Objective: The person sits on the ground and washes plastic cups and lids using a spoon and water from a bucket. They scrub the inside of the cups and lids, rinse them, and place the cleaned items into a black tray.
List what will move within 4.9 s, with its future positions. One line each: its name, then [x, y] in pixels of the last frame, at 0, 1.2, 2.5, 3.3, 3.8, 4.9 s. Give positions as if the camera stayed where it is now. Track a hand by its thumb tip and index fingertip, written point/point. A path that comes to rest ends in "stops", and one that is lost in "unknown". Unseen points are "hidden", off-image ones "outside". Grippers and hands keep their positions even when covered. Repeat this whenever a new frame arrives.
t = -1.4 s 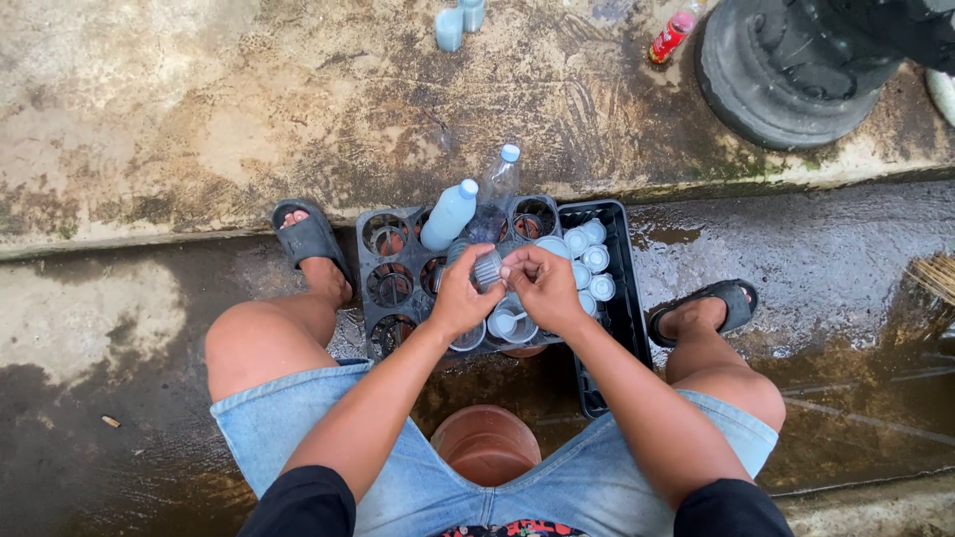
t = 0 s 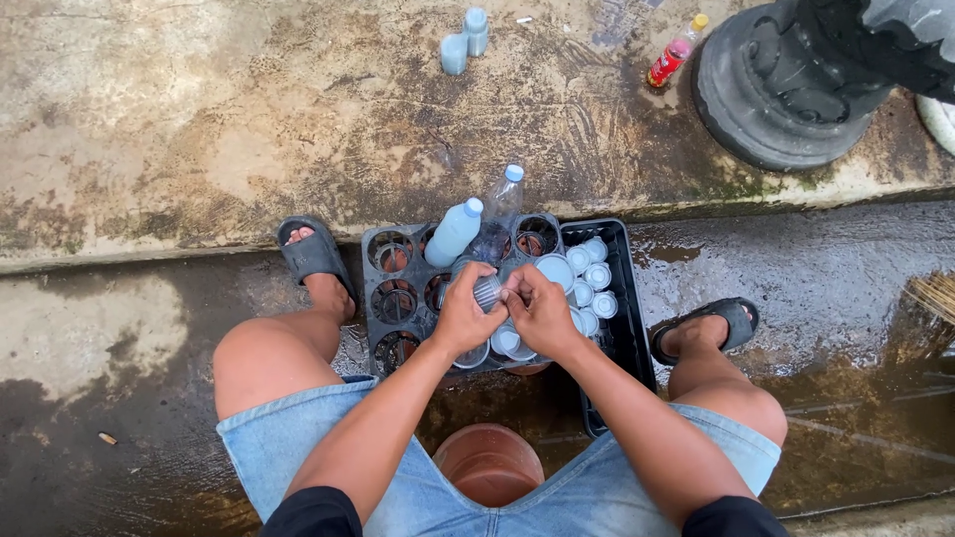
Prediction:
small clear cup with hinged lid: hidden hidden [511, 275] [494, 266] [471, 289] [481, 321]
stack of small clear lidded cups: [485, 288] [487, 288] [412, 299] [386, 296] stops
left hand: [502, 301]/[491, 276] [504, 311]/[497, 276] [407, 297]/[405, 283] [478, 264]/[474, 259] [464, 289]/[475, 288] [492, 307]/[492, 309]
right hand: [506, 290]/[506, 292] [516, 293]/[522, 278] [514, 291]/[505, 282] [512, 297]/[501, 293] [539, 324]/[539, 310] [514, 332]/[512, 337]

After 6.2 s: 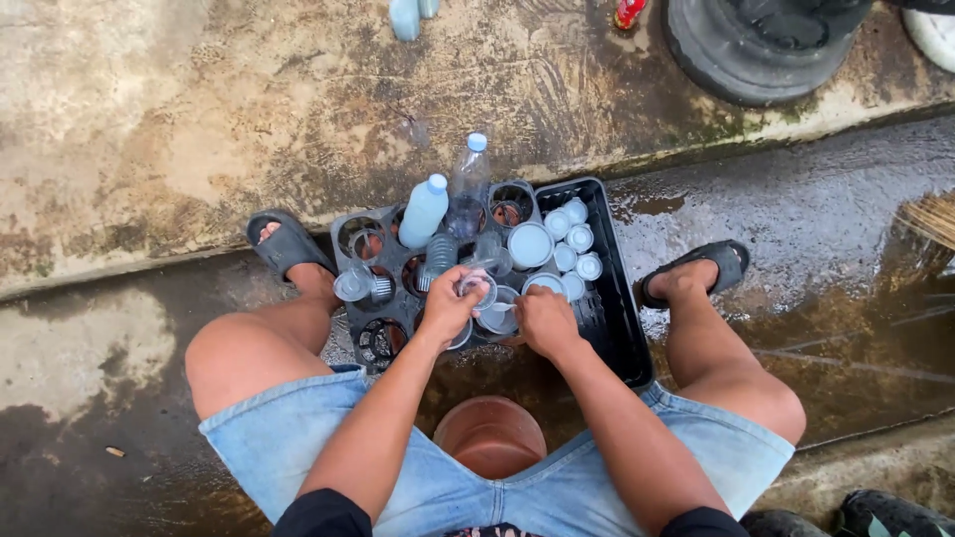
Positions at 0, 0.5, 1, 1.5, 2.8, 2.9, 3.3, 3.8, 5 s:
white plastic spoon: [504, 307] [498, 301] [496, 309] [504, 301] [500, 304] [500, 306] [500, 306] [513, 288] [500, 308]
left hand: [486, 285]/[481, 276] [459, 274]/[460, 273] [462, 273]/[467, 269] [455, 275]/[461, 270] [463, 281]/[467, 284] stops
right hand: [517, 305]/[522, 313] [504, 300]/[510, 303] [501, 304]/[512, 310] [532, 289]/[529, 291] [505, 292]/[510, 296] [505, 292]/[511, 296] [522, 295]/[520, 298] [549, 272]/[546, 275] [522, 302]/[520, 300]

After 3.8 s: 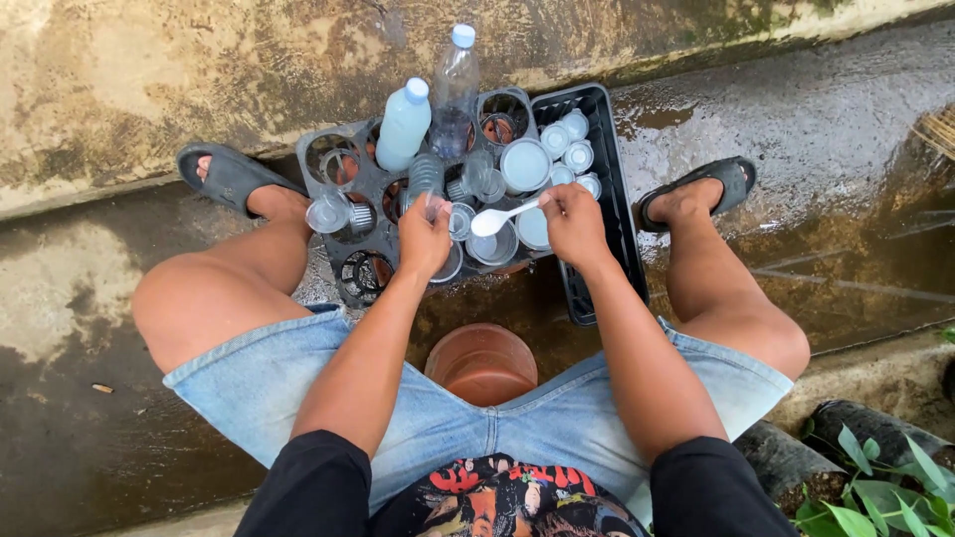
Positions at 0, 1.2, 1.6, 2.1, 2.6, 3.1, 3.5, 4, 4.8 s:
white plastic spoon: [506, 215] [491, 236] [505, 221] [492, 208] [489, 230] [488, 239] [500, 232] [519, 208] [518, 222]
left hand: [442, 202]/[445, 205] [445, 207]/[449, 210] [439, 200]/[441, 203] [458, 205]/[463, 212] [442, 200]/[444, 205] [447, 203]/[446, 206] [446, 202]/[445, 203] [457, 202]/[460, 207] [455, 203]/[461, 206]
right hand: [546, 196]/[542, 200] [515, 229]/[513, 228] [548, 205]/[544, 206] [527, 206]/[524, 207] [504, 219]/[507, 222] [507, 227]/[510, 230] [537, 215]/[536, 219] [570, 196]/[562, 200] [552, 208]/[555, 210]

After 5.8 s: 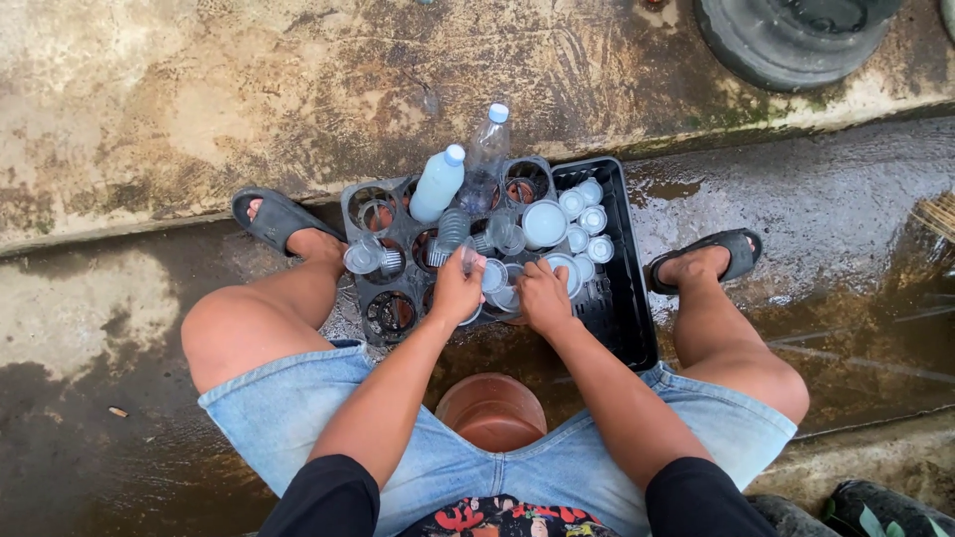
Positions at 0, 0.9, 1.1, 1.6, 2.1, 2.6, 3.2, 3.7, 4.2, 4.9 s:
white plastic spoon: [509, 291] [536, 267] [528, 265] [538, 258] [506, 286] [508, 292] [537, 273] [517, 276] [530, 275] [509, 294]
right hand: [510, 287]/[523, 297] [575, 255]/[569, 259] [561, 260]/[562, 263] [568, 253]/[569, 260] [511, 282]/[517, 287] [520, 275]/[528, 284] [576, 257]/[568, 266] [538, 273]/[542, 274] [555, 261]/[561, 270] [515, 276]/[526, 289]

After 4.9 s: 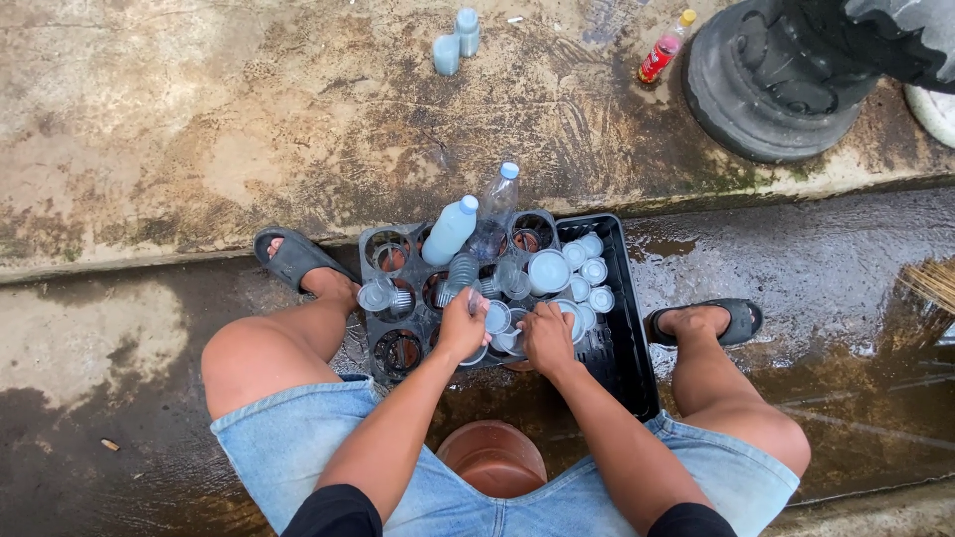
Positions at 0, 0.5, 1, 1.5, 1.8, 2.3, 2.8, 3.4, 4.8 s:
white plastic spoon: [512, 337] [526, 328] [542, 314] [540, 310] [528, 330] [512, 336] [513, 331] [536, 305] [523, 326]
right hand: [519, 320]/[529, 333] [555, 311]/[552, 319] [586, 302]/[580, 313] [572, 306]/[572, 312] [538, 316]/[545, 322] [511, 320]/[523, 327] [533, 309]/[537, 318] [578, 295]/[575, 306] [537, 317]/[539, 318]

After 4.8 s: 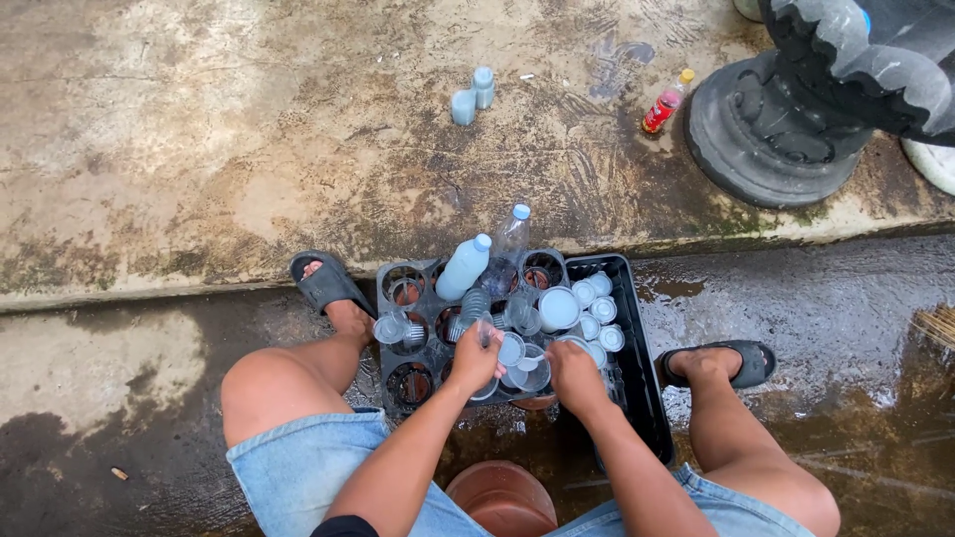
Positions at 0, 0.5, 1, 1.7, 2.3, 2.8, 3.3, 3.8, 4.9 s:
white plastic spoon: [533, 361] [524, 375] [521, 373] [526, 368] [557, 343] [550, 334] [557, 348] [524, 361] [539, 347]
right hand: [547, 352]/[549, 353] [535, 373]/[536, 372] [521, 370]/[533, 375] [544, 354]/[547, 359] [598, 329]/[589, 340] [582, 330]/[584, 335] [583, 342]/[589, 348] [529, 355]/[540, 360] [576, 332]/[574, 340]

